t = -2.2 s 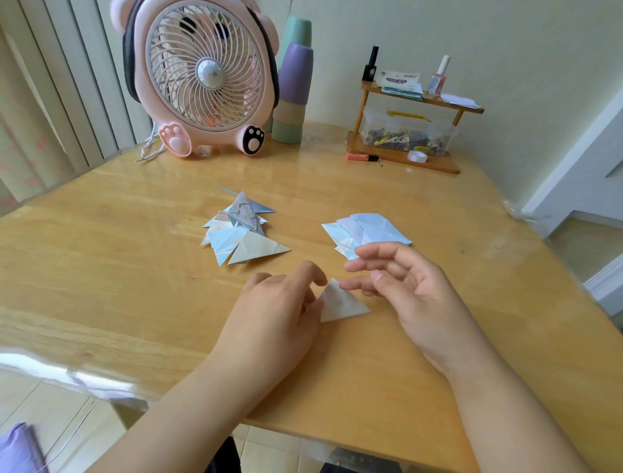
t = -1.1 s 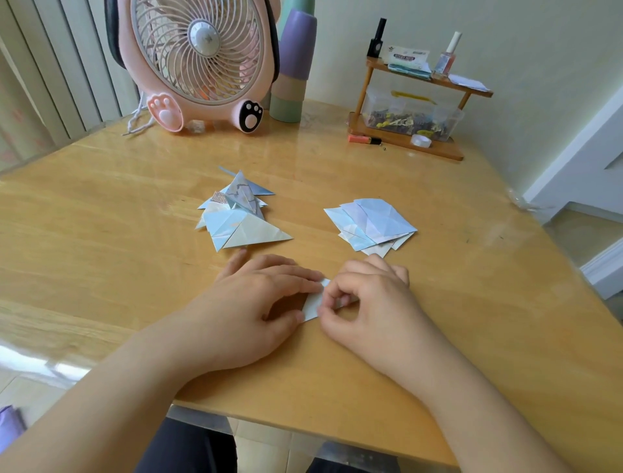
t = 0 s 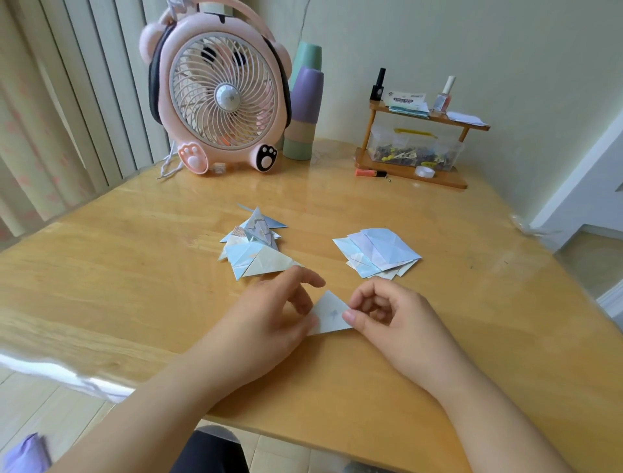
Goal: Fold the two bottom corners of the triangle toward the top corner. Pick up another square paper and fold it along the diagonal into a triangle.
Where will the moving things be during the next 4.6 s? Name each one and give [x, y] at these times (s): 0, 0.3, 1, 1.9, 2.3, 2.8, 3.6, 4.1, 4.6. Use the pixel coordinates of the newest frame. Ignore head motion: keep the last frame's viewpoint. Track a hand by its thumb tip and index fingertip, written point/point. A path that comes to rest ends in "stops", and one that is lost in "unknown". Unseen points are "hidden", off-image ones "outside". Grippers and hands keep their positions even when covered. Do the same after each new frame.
pale green folded paper triangle: [329, 315] [287, 248] [268, 249] [265, 242] stops
lavender and blue origami paper: [389, 249] [389, 249] [370, 245] [376, 251] [372, 245] [382, 242] [383, 240] [382, 244] [385, 265]
left hand: [315, 315]/[327, 286] [270, 248]/[278, 243] [245, 260]/[257, 242] [329, 265]/[345, 228] [337, 270]/[359, 238] [346, 261]/[353, 245] [357, 266]/[342, 262] [355, 261]/[358, 247] [355, 266]/[359, 252]
right hand: [340, 314]/[349, 314] [368, 292]/[369, 282] [403, 255]/[395, 257] [397, 261]/[388, 259] [390, 258]/[395, 249] [376, 279]/[366, 248] [383, 239]/[400, 259] [371, 246]/[397, 252] [379, 253]/[372, 270]

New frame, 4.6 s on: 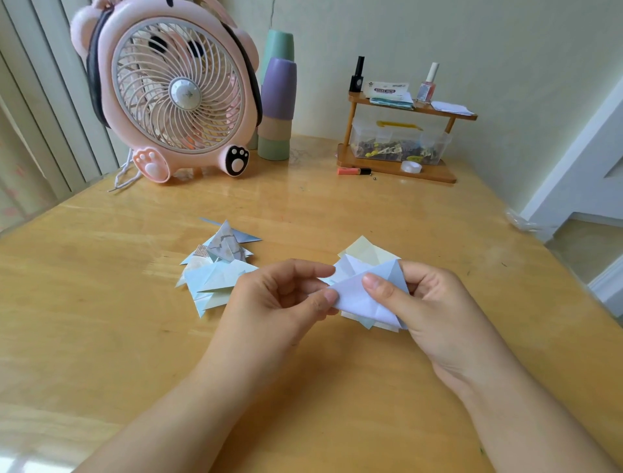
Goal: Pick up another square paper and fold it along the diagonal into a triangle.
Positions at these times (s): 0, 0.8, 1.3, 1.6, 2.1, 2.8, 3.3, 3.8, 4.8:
left hand: [336, 293]/[339, 277] [323, 284]/[320, 262] [329, 281]/[335, 286] [329, 286]/[335, 285] [332, 281]/[335, 284] [330, 288]/[332, 287] [336, 285]/[323, 273] [339, 297]/[362, 275] [329, 293]/[339, 255]
right hand: [363, 277]/[357, 295] [360, 270]/[359, 282] [375, 264]/[366, 274] [371, 260]/[368, 273] [373, 262]/[364, 272] [372, 267]/[359, 276] [366, 273]/[355, 283] [364, 275]/[356, 280] [367, 272]/[363, 287]

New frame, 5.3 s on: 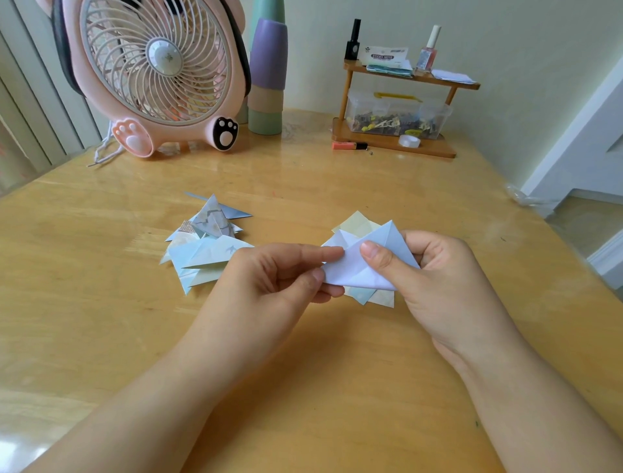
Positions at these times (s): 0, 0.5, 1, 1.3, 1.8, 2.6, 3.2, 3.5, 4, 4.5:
lavender and blue origami paper: [366, 263] [365, 296] [359, 320] [358, 322] [358, 321] [351, 330] [353, 325] [347, 327] [357, 325] [360, 325]
left hand: [315, 269]/[346, 253] [332, 304]/[343, 285] [331, 407]/[329, 355] [325, 446]/[326, 361] [344, 431]/[313, 378] [348, 440]/[325, 378] [345, 433]/[326, 369] [343, 432]/[328, 363] [344, 429]/[328, 368] [346, 433]/[323, 384]
right hand: [365, 245]/[358, 259] [348, 281]/[366, 297] [339, 307]/[382, 311] [339, 307]/[381, 314] [341, 306]/[359, 298] [344, 315]/[367, 323] [342, 320]/[360, 310] [335, 344]/[348, 358] [374, 332]/[384, 343] [395, 322]/[404, 335]

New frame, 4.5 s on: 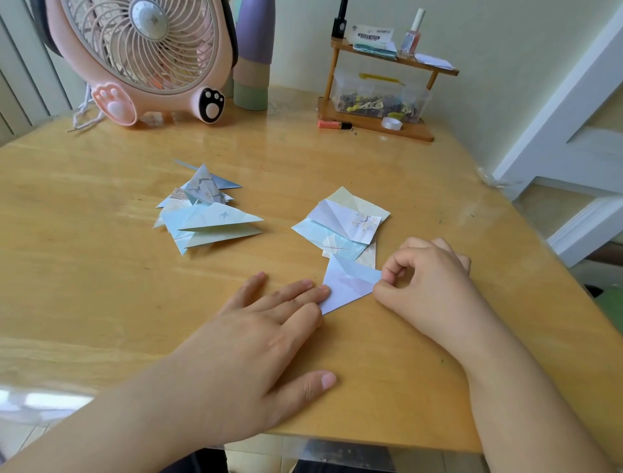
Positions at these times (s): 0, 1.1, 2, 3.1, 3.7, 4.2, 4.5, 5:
lavender and blue origami paper: [346, 283] [345, 284] [349, 283] [341, 287] [330, 277] [331, 283] stops
left hand: [334, 366]/[312, 333] [337, 376]/[301, 335] [354, 328]/[340, 291] [333, 305]/[340, 288] [326, 274]/[300, 290] [326, 271]/[321, 254] [322, 271]/[326, 245] [310, 273]/[326, 245]
right hand: [376, 282]/[384, 291] [375, 284]/[383, 294] [355, 284]/[359, 278] [350, 293]/[340, 293] [351, 288]/[361, 299] [348, 286]/[364, 292] [359, 288]/[365, 297] [347, 290]/[355, 298]

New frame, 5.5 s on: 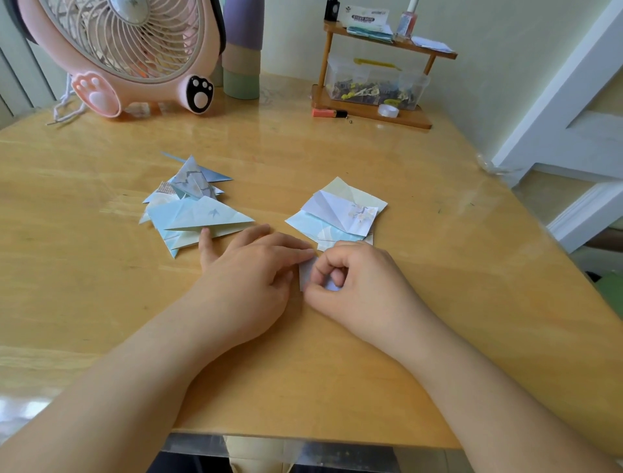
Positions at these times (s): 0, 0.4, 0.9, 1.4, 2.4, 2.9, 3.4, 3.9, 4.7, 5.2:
lavender and blue origami paper: [310, 276] [325, 278] [332, 280] [335, 278] [322, 227] [325, 217] [323, 224] [325, 225] [326, 220] [331, 213]
left hand: [289, 256]/[324, 236] [310, 270]/[322, 241] [306, 281]/[334, 253] [326, 284]/[335, 264] [316, 263]/[312, 243] [320, 274]/[318, 230] [329, 271]/[320, 238] [330, 270]/[324, 241] [326, 273]/[312, 244] [326, 284]/[319, 255]
right hand: [306, 286]/[314, 294] [359, 286]/[365, 294] [371, 267]/[352, 262] [361, 271]/[340, 267] [334, 280]/[327, 255] [329, 265]/[334, 262] [334, 259]/[341, 260] [340, 251]/[344, 255] [324, 260]/[340, 255] [334, 252]/[346, 251]

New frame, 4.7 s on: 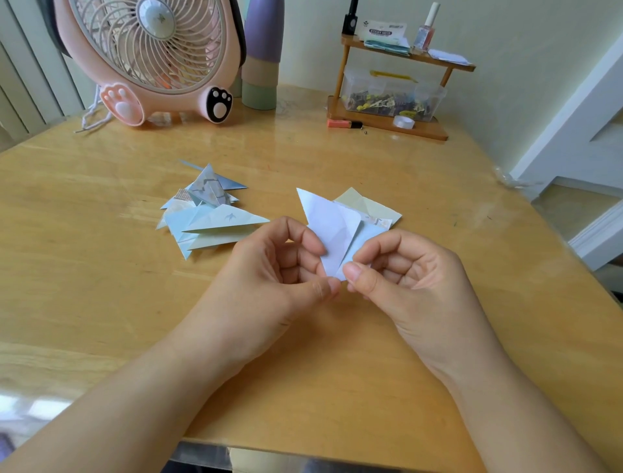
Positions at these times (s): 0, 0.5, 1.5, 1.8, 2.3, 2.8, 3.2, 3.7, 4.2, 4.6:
lavender and blue origami paper: [340, 231] [345, 225] [336, 235] [338, 236] [319, 287] stops
left hand: [338, 285]/[325, 255] [338, 297]/[331, 267] [345, 280]/[341, 305] [336, 271]/[327, 299] [317, 344]/[302, 325] [335, 382]/[320, 339] [329, 378]/[319, 339] [327, 379]/[320, 342] [320, 375]/[317, 340] [319, 375]/[318, 344]
right hand: [337, 272]/[353, 268] [347, 264]/[359, 264] [344, 275]/[361, 266] [338, 275]/[348, 268] [327, 306]/[330, 316] [327, 311]/[333, 321] [323, 318]/[332, 320] [329, 313]/[334, 324] [328, 321]/[343, 306] [346, 316]/[348, 299]

